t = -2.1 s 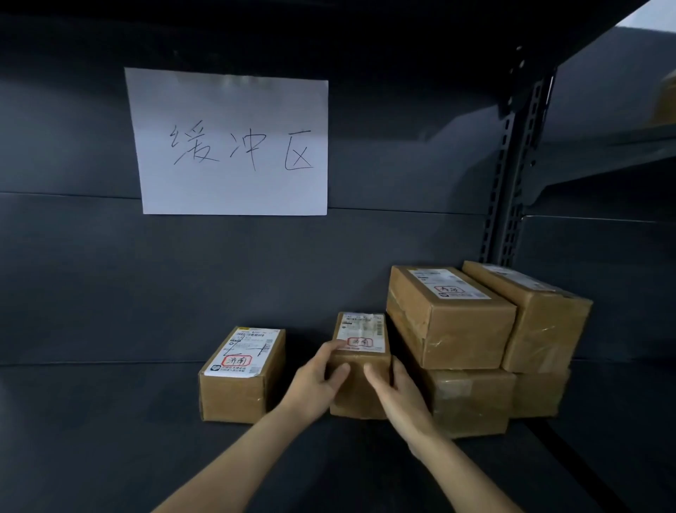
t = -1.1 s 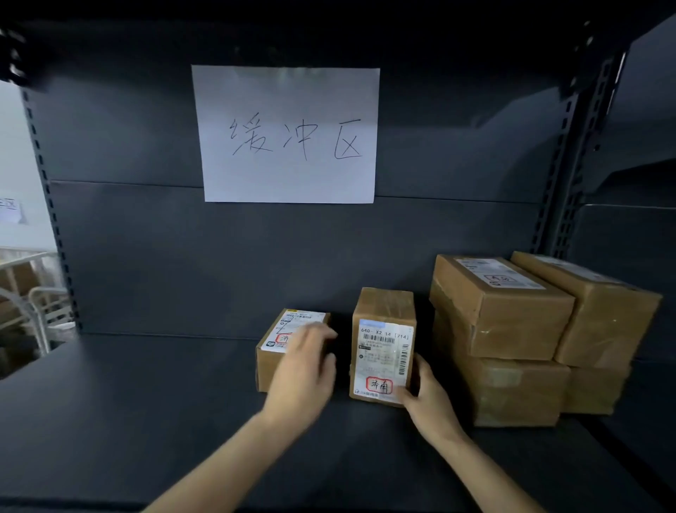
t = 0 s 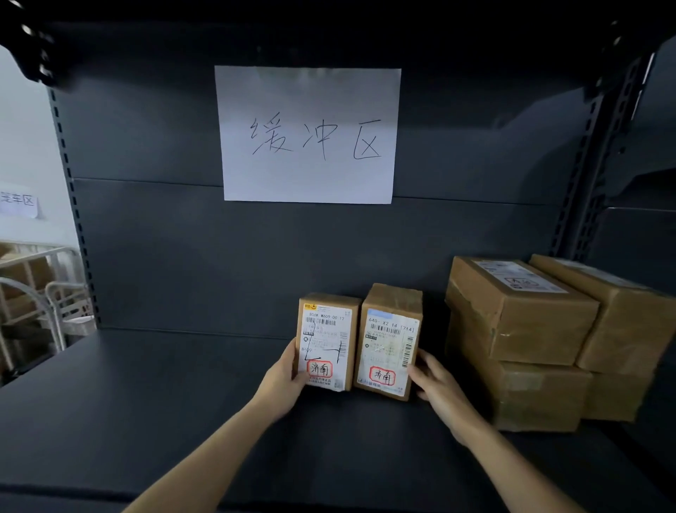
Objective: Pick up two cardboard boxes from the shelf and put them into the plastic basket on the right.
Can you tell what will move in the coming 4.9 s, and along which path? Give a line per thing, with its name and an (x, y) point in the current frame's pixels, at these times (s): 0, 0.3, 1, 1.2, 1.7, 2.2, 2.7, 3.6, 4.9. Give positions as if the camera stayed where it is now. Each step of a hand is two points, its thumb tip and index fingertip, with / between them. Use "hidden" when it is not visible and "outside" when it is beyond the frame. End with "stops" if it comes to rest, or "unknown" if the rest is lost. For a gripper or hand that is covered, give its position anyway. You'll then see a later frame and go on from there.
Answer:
small cardboard box with blue-marked label: (389, 343) (390, 339) (396, 338) (384, 338) (297, 354) outside hidden outside outside
small cardboard box with yellow-marked label: (326, 343) (330, 341) (329, 342) (314, 345) (210, 377) outside hidden hidden hidden
left hand: (305, 372)/(308, 338) (318, 373)/(308, 337) (319, 380)/(311, 346) (305, 388)/(295, 351) (200, 429)/(181, 386) outside unknown
right hand: (403, 364)/(408, 343) (402, 377)/(414, 345) (405, 380)/(414, 339) (391, 378)/(399, 335) (307, 394)/(312, 345) (8, 492)/(4, 464) unknown

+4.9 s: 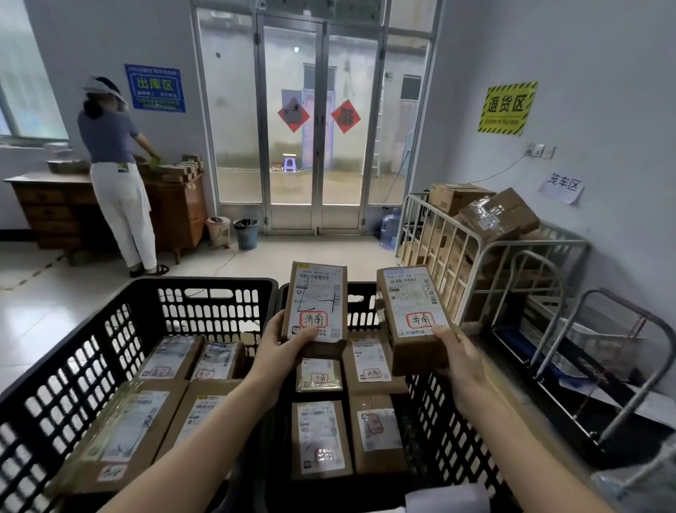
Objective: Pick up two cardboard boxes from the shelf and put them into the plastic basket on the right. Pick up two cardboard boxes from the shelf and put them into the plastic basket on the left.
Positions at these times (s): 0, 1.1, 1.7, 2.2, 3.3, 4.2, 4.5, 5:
small cardboard box with blue-marked label: (413, 317) (361, 345) (352, 331) (352, 331) (349, 323) (349, 329) stops
small cardboard box with yellow-marked label: (316, 309) (314, 350) (311, 339) stops
left hand: (317, 329)/(295, 309) (319, 354)/(303, 361) (314, 345)/(305, 348) (315, 341)/(285, 341) (317, 357)/(306, 317) (338, 371)/(320, 323) (340, 385)/(331, 341) (384, 449)/(393, 392)
right hand: (432, 325)/(433, 326) (373, 346)/(371, 358) (364, 333)/(362, 341) (365, 325)/(373, 328) (351, 345)/(347, 310) (379, 366)/(384, 326) (394, 387)/(400, 344) (484, 500)/(506, 444)

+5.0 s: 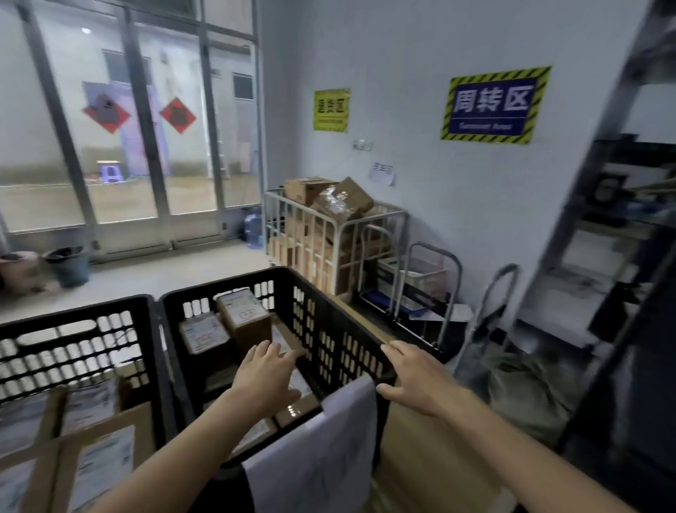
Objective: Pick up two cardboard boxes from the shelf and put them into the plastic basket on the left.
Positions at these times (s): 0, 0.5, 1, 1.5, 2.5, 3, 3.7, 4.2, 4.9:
left hand: (302, 385)/(298, 343) (472, 431)/(463, 374) outside unknown
right hand: (372, 381)/(378, 345) (573, 467)/(576, 404) outside unknown

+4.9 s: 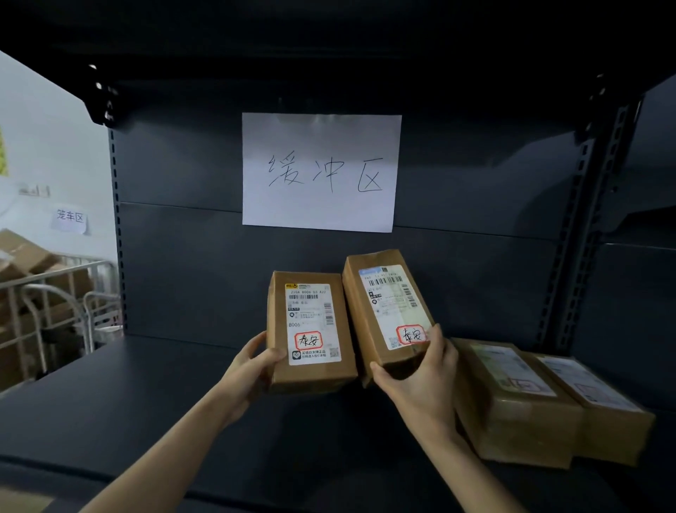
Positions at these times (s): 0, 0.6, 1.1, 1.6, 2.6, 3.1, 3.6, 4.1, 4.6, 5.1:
wide cardboard box with white label: (309, 331) (300, 358) (304, 370) (309, 346) (240, 370) outside outside hidden hidden hidden
narrow taped cardboard box with blue-marked label: (389, 313) (377, 366) (374, 371) (383, 349) (331, 364) (126, 375) outside hidden hidden hidden
left hand: (290, 355)/(280, 332) (273, 356)/(280, 365) (281, 354)/(278, 366) (286, 397)/(285, 345) (205, 443)/(202, 375) outside unknown
right hand: (369, 367)/(432, 319) (357, 385)/(418, 348) (395, 340)/(405, 353) (388, 407)/(402, 355) (339, 431)/(355, 363) (133, 457)/(164, 372) outside unknown

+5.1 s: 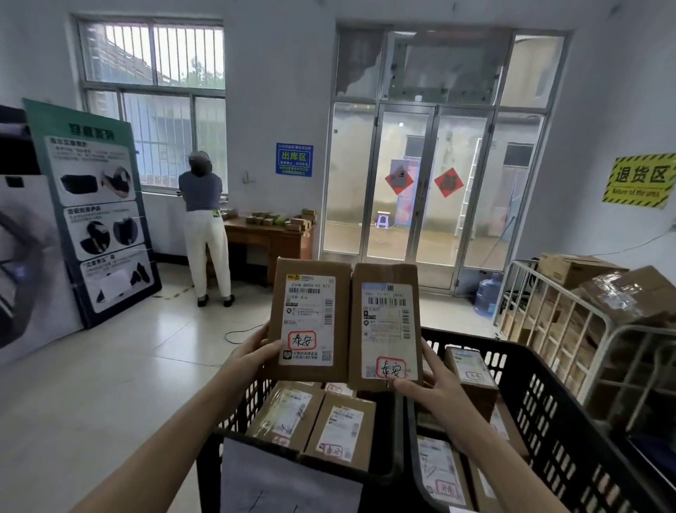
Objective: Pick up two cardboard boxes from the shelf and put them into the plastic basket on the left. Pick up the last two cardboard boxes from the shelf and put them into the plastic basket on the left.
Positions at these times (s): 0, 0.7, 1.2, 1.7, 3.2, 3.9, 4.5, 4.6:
wide cardboard box with white label: (309, 320) (305, 335) (311, 341) (310, 355) (309, 347) stops
narrow taped cardboard box with blue-marked label: (386, 326) (359, 339) (356, 349) (352, 362) (348, 356) (345, 360) stops
left hand: (286, 343)/(283, 320) (281, 335)/(287, 328) (291, 333)/(295, 332) (293, 345)/(293, 346) (318, 350)/(310, 333) (350, 379)/(351, 349) (485, 450)/(491, 406) (531, 489)/(538, 437)
right hand: (388, 382)/(412, 331) (358, 352)/(366, 338) (357, 348)/(358, 346) (353, 354)/(357, 355) (335, 357)/(345, 342) (370, 388)/(387, 360) (521, 489)/(561, 450) outside/(626, 499)

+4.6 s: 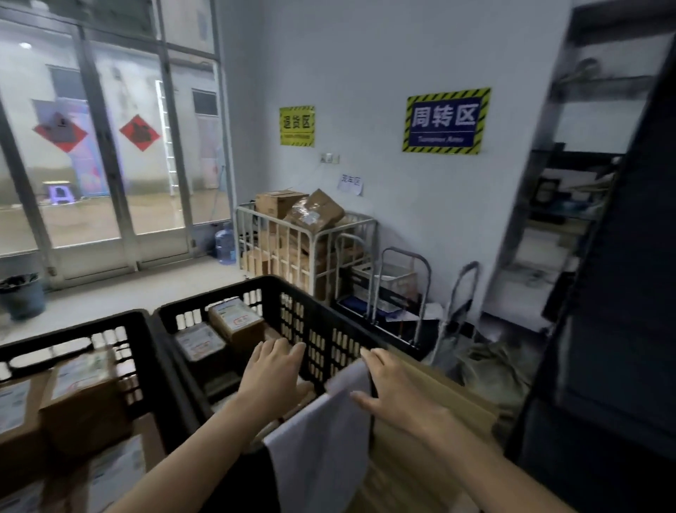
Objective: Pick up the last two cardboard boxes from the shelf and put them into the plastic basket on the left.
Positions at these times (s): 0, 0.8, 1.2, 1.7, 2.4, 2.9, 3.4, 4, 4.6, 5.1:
left hand: (314, 375)/(306, 337) outside outside outside outside unknown
right hand: (347, 387)/(358, 341) outside outside unknown

